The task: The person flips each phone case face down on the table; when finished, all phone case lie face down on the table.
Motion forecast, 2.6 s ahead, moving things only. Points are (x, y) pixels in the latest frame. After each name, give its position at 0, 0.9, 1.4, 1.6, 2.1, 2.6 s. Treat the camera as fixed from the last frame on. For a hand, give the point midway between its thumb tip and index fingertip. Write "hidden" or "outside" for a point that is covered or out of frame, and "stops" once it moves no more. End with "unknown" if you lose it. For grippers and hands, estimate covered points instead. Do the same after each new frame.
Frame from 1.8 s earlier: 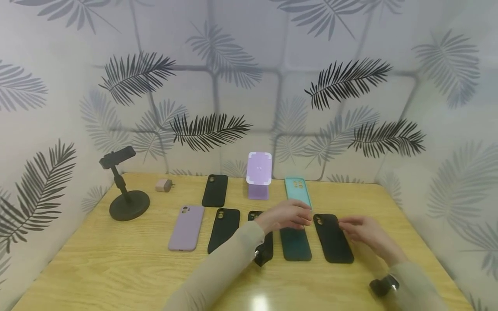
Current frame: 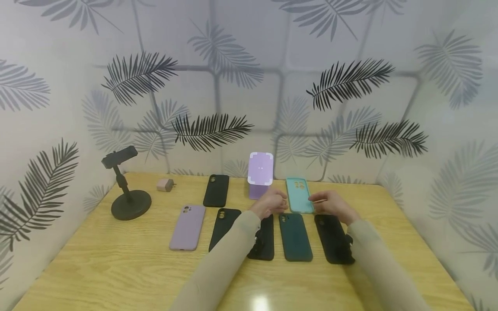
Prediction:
left hand: (284, 197) (291, 193) (296, 193) (296, 195) (289, 196) (288, 197)
right hand: (307, 199) (301, 195) (296, 192) (298, 190) (303, 190) (307, 193)

